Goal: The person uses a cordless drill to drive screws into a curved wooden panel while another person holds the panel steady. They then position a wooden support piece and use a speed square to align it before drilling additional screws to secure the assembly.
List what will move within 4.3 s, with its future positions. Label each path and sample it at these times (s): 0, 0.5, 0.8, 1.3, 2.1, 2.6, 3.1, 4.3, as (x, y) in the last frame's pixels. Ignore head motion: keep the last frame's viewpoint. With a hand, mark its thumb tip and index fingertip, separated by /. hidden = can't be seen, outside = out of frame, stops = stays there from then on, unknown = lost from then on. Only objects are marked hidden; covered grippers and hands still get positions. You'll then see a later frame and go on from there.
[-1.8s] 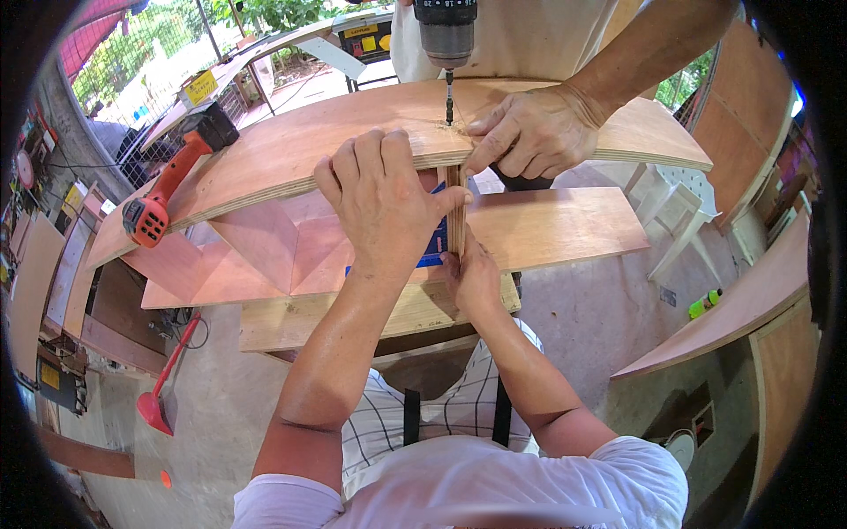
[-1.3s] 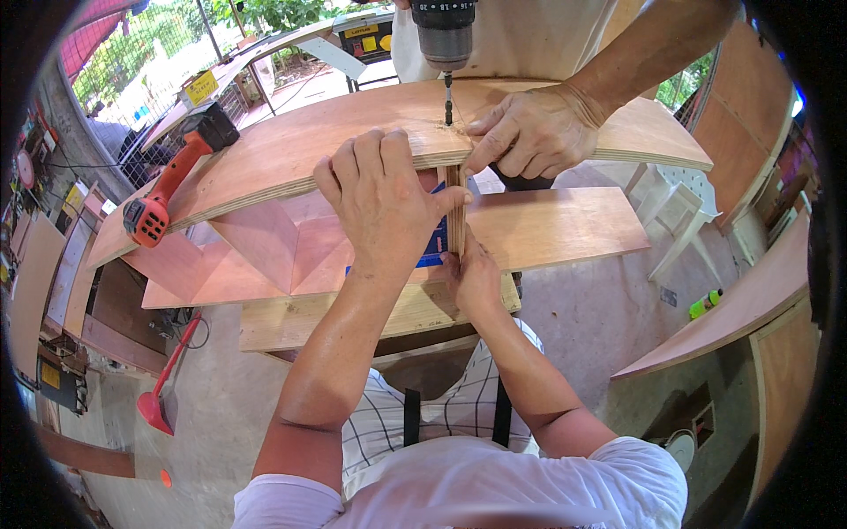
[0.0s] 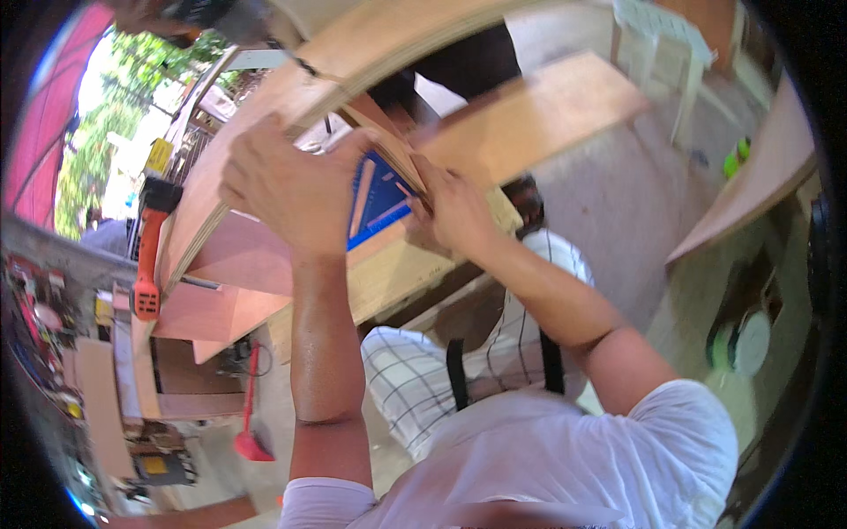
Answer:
blue speed square: (376, 198) (360, 186) (372, 176) (405, 171) (416, 169) (431, 202) (419, 211) (432, 471)
left hand: (365, 134)/(277, 115) (365, 120)/(263, 109) (380, 108)/(271, 99) (382, 113)/(313, 102) (426, 407)/(425, 385) (490, 434)/(485, 423) (428, 507)/(428, 509) (414, 461)/(427, 435)
right hand: (417, 199)/(419, 155) (417, 187)/(417, 151) (420, 181)/(421, 146) (432, 172)/(428, 135) (443, 163)/(446, 154) (485, 208)/(490, 183) (437, 206)/(442, 184) (483, 470)/(493, 405)

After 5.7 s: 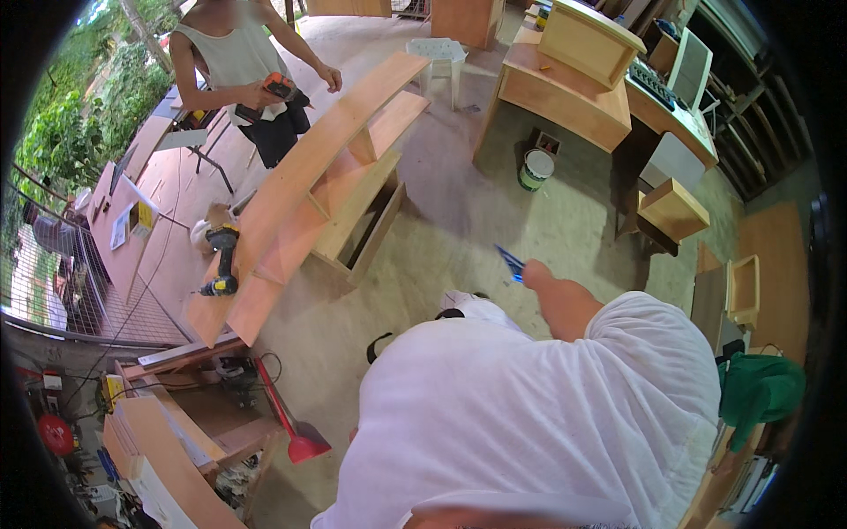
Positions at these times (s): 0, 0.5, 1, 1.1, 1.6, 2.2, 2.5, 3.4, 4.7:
blue speed square: (511, 264) (526, 245) (534, 185) (536, 169) (572, 88) (578, 75) (574, 75) (573, 66) (573, 66)
left hand: (377, 426)/(371, 425) (380, 362)/(371, 368) (406, 317)/(397, 325) (408, 325)/(398, 332) (404, 213)/(396, 222) (511, 241)/(512, 253) (556, 271)/(559, 282) (566, 292)/(571, 304) (512, 347)/(522, 360)
right hand: (522, 276)/(524, 277) (533, 255)/(534, 256) (537, 199)/(536, 198) (539, 186)/(538, 183) (575, 104)/(577, 108) (581, 84)/(582, 87) (573, 84)/(577, 88) (566, 171)/(560, 170) (540, 199)/(539, 199)

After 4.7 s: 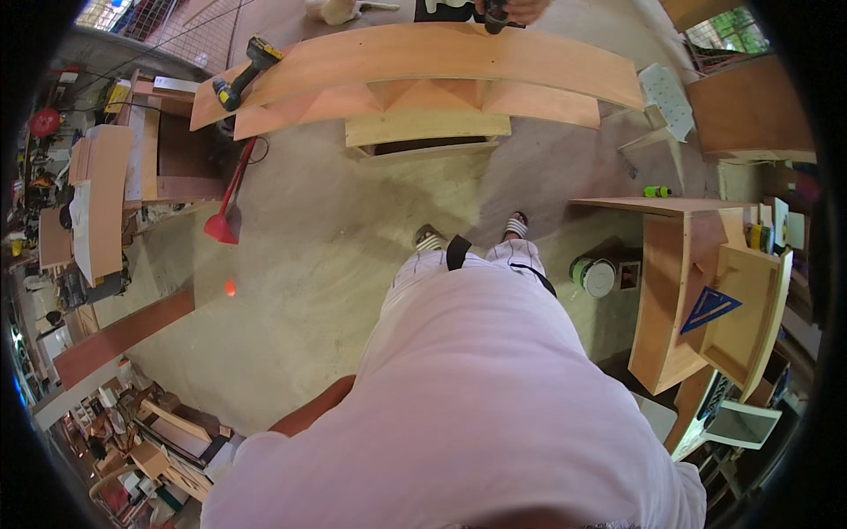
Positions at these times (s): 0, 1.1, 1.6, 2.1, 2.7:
left hand: (373, 358)/(370, 369) (368, 228)/(364, 244) (370, 274)/(359, 274) (369, 249)/(359, 250) (366, 268)/(358, 271)
right hand: (541, 314)/(542, 311) (547, 276)/(546, 279) (526, 311)/(527, 315) (535, 284)/(535, 287) (523, 301)/(526, 304)

